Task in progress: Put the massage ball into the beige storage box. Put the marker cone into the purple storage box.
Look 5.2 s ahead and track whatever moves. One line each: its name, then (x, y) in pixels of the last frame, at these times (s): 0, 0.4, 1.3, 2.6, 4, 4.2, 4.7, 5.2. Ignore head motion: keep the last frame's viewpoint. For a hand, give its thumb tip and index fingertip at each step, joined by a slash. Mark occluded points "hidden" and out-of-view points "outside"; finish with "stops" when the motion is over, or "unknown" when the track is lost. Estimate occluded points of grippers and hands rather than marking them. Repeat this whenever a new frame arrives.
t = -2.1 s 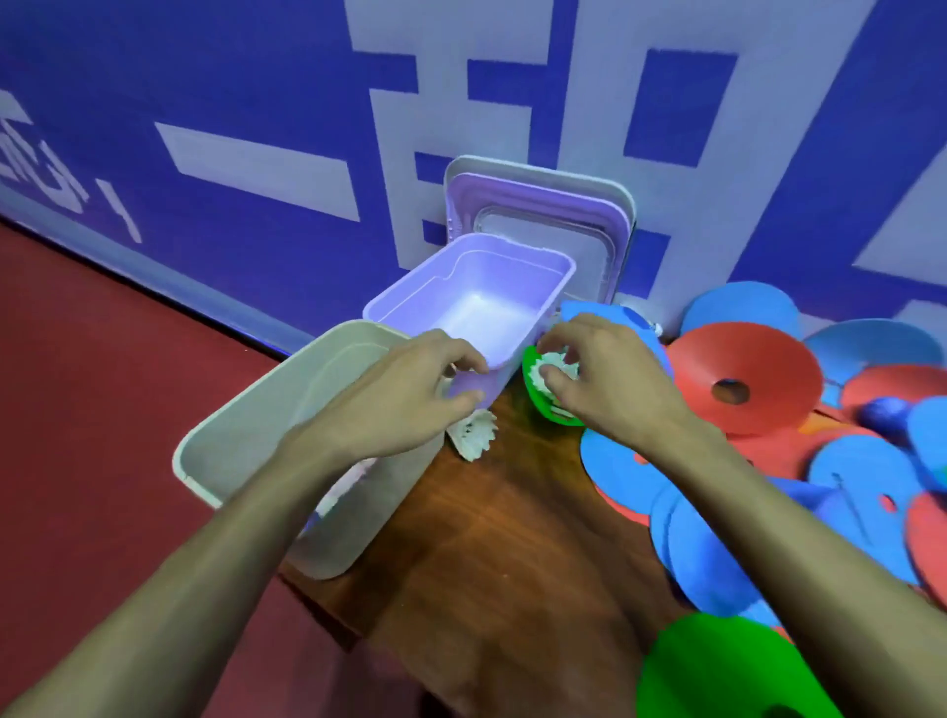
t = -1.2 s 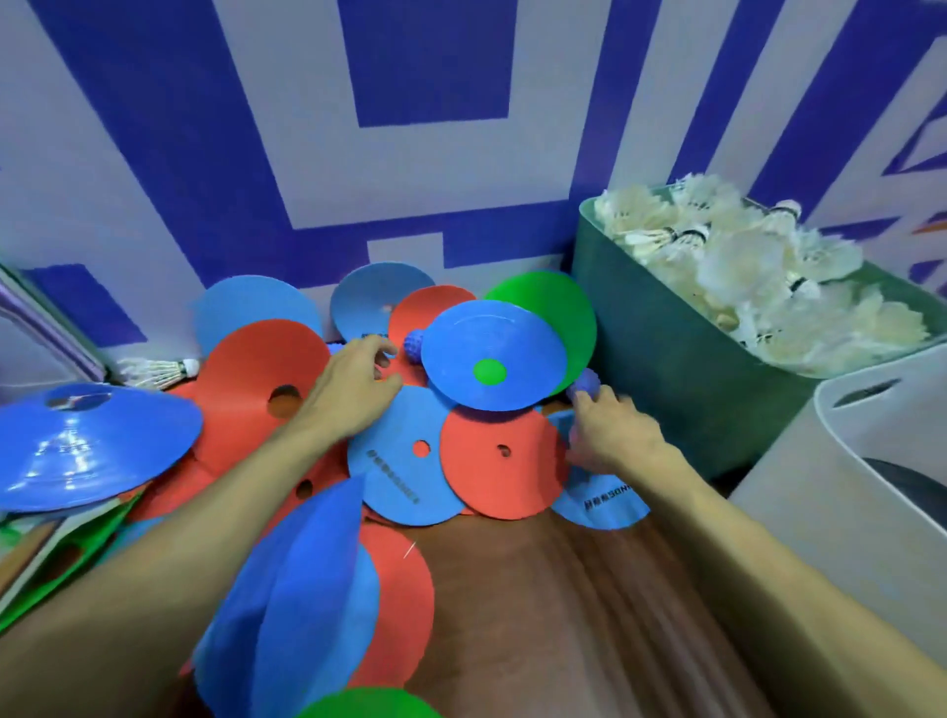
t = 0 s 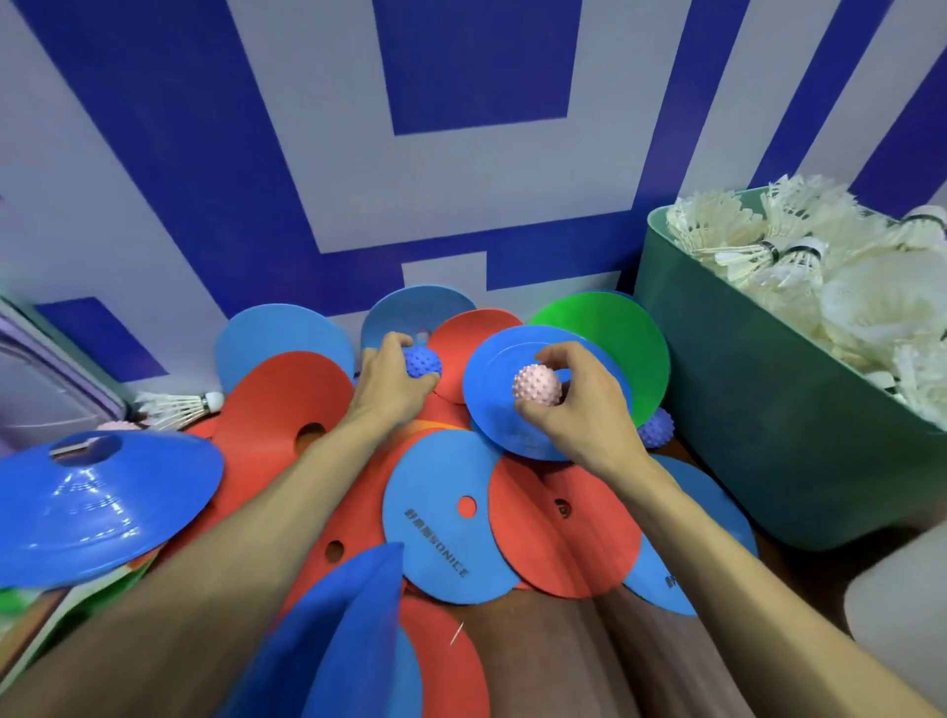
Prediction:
pink spiky massage ball: (536, 385) (237, 502) hidden hidden hidden hidden hidden hidden
blue spiky massage ball: (422, 361) (190, 455) hidden hidden hidden hidden hidden hidden
blue marker cone: (96, 496) (96, 496) (96, 496) (99, 499) (140, 541) (100, 608) (25, 604) outside
red marker cone: (284, 417) (284, 417) (284, 417) (270, 444) (47, 476) (56, 522) (49, 471) outside
left hand: (437, 372)/(409, 339) (245, 462)/(207, 419) unknown
right hand: (519, 401)/(534, 362) (305, 451)/(347, 404) unknown

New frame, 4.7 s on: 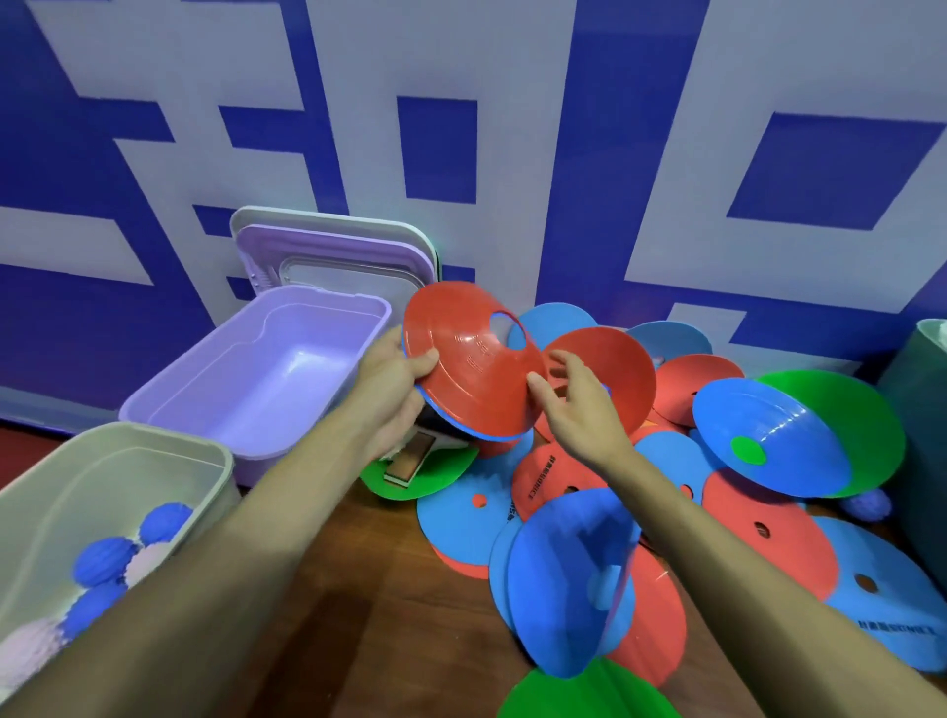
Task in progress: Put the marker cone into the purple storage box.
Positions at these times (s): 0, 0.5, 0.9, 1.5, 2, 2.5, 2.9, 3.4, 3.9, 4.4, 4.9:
blue marker cone: (456, 423) (382, 428) (329, 431) (261, 435) stops
red marker cone: (473, 360) (297, 323) (290, 359) (294, 396) stops
red marker cone: (607, 378) (607, 378) (607, 378) (607, 378) (607, 378) (586, 392) (540, 392) (497, 421) (474, 579) (358, 459) (295, 386)
blue marker cone: (574, 577) (574, 577) (574, 577) (574, 577) (574, 577) (574, 577) (573, 580) (569, 495) (495, 468) (350, 380) (288, 338)
left hand: (436, 358)/(444, 330) (233, 340)/(240, 334) (259, 366)/(240, 359) (439, 379)/(451, 372) (580, 406)/(592, 403) (588, 328)/(582, 347) (508, 380)/(507, 362) (471, 416)/(487, 398) (485, 405)/(491, 393) (286, 319)/(280, 312) (273, 336)/(240, 306)
right hand: (526, 378)/(542, 358) (356, 328)/(362, 313) (344, 345)/(358, 326) (513, 379)/(504, 370) (630, 393)/(655, 370) (620, 374)/(601, 352) (619, 511)/(614, 504) (594, 435)/(602, 442) (538, 381)/(539, 398) (392, 366)/(410, 336) (324, 307)/(340, 283)

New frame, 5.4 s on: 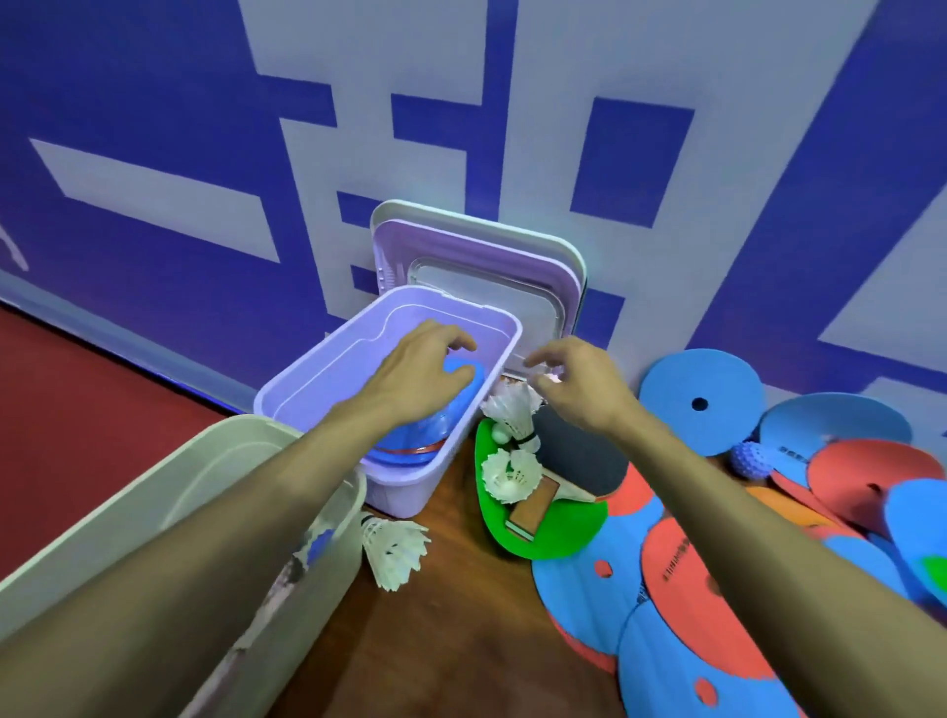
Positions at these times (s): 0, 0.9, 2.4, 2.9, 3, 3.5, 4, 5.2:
blue flat marker disc: hidden (833, 598) (545, 452) (384, 389) (382, 414) stops
blue flat marker disc: (695, 674) (695, 674) (695, 674) (695, 674) (695, 674) (695, 674) (695, 674) (736, 691)
left hand: (465, 365)/(471, 344) (715, 573)/(688, 502) (523, 386)/(529, 391) (344, 331)/(355, 321) (352, 363)/(363, 360) (470, 403)/(488, 392) (716, 627)/(733, 621) (763, 646)/(737, 610)
right hand: (533, 372)/(523, 363) (815, 690)/(838, 578) (606, 460)/(602, 434) (416, 380)/(421, 358) (416, 395)/(418, 387) (576, 431)/(562, 428) (811, 618)/(790, 594) (800, 652)/(814, 630)

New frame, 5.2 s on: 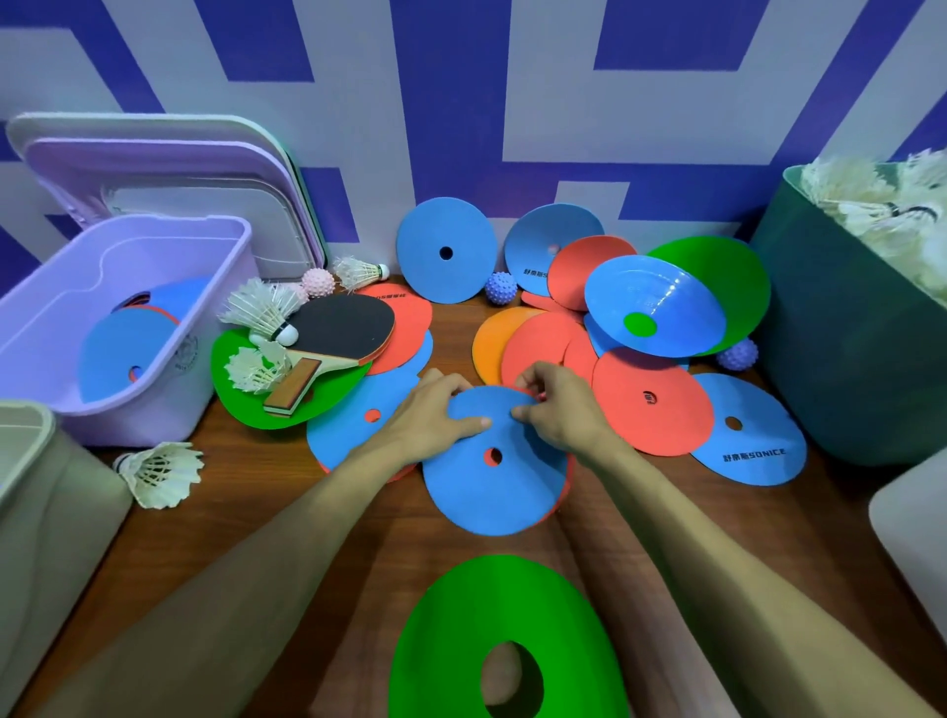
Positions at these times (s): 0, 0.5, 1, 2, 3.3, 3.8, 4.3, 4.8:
blue flat marker disc: (494, 459) (402, 359) (118, 274) (123, 358) stops
red flat marker disc: (651, 400) (651, 400) (651, 400) (651, 400) (604, 378) (490, 412) (477, 386) (155, 276)
red flat marker disc: (580, 360) (580, 360) (580, 360) (580, 360) (541, 389) (450, 454) hidden hidden
left hand: (488, 416)/(474, 400) (352, 319)/(347, 307) outside (309, 316)/(321, 304) (507, 353)/(518, 334) (453, 375)/(470, 360) (439, 369)/(442, 344) (10, 247)/outside
right hand: (512, 410)/(516, 389) (427, 336)/(424, 272) (131, 252)/(128, 208) (363, 319)/(358, 305) (656, 361)/(648, 350) (530, 357)/(521, 359) (516, 383)/(519, 344) (177, 286)/(176, 231)

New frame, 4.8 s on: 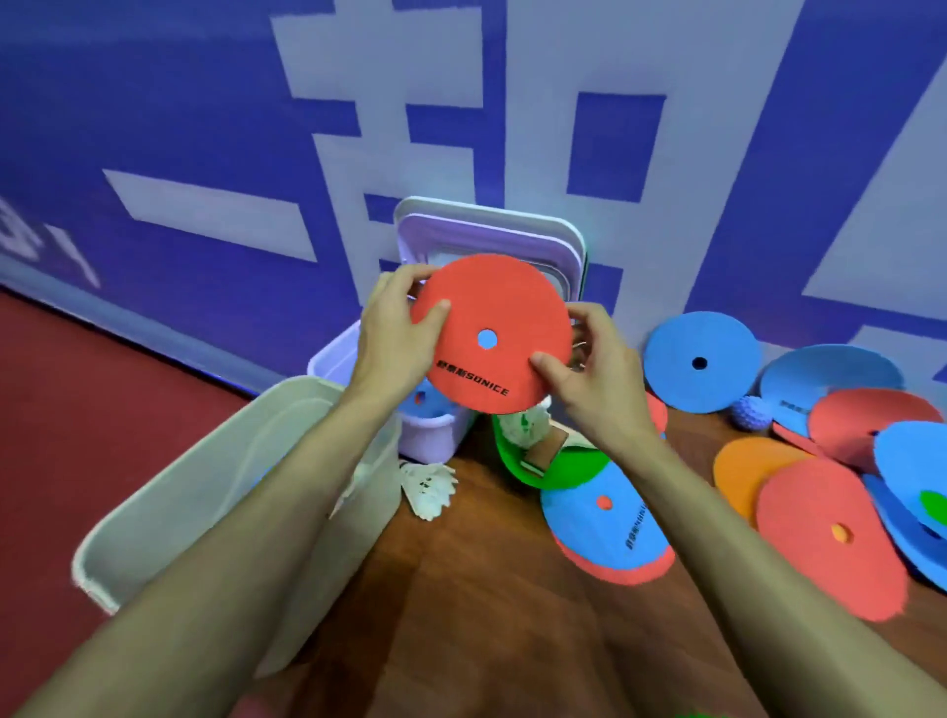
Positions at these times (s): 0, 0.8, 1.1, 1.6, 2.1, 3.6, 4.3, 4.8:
red flat marker disc: (488, 335) (445, 379) (458, 373) stops
red flat marker disc: (832, 536) (832, 536) (832, 536) (832, 536) (833, 536) (796, 564) hidden hidden
blue flat marker disc: outside outside outside outside outside (764, 551) (490, 362) (427, 385)
left hand: (441, 302)/(437, 273) (434, 349)/(439, 327) (592, 386)/(615, 376) (775, 510)/(767, 482) (813, 507)/(808, 476) (744, 460)/(764, 483) (452, 316)/(460, 303) (416, 337)/(418, 310)
right hand: (535, 355)/(550, 315) (495, 356)/(487, 343) (652, 394)/(634, 390) (870, 531)/(871, 530) (845, 557)/(882, 528) (842, 481)/(823, 481) (536, 366)/(545, 318) (470, 354)/(467, 340)

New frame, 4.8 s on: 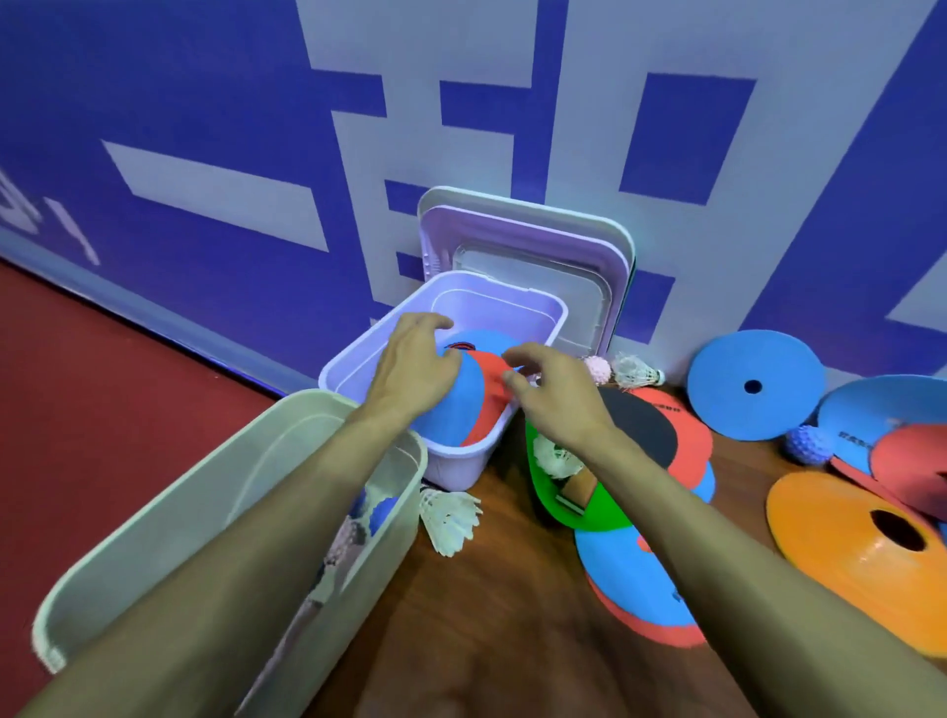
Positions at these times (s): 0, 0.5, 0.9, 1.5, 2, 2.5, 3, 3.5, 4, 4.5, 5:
blue and red stacked flat discs: (639, 580) (639, 580) (660, 569) (694, 594) (745, 594) (674, 489) (470, 359) (448, 400) (421, 394) stops
left hand: (443, 349)/(445, 318) (662, 566)/(685, 573) (611, 572)/(587, 535) (663, 613)/(620, 554) (711, 591)/(692, 520) (634, 456)/(632, 413) (421, 326)/(419, 298) (423, 374)/(417, 346) (683, 412)/(713, 408) (726, 391)/(714, 359) (714, 380)/(693, 358)
right hand: (505, 372)/(501, 355) (732, 509)/(721, 498) (714, 581)/(727, 574) (731, 586)/(756, 551) (795, 618)/(790, 549) (741, 509)/(755, 466) (525, 362)/(533, 331) (509, 377)/(503, 380) (770, 439)/(756, 430) (822, 435)/(822, 409) (792, 404)/(815, 395)

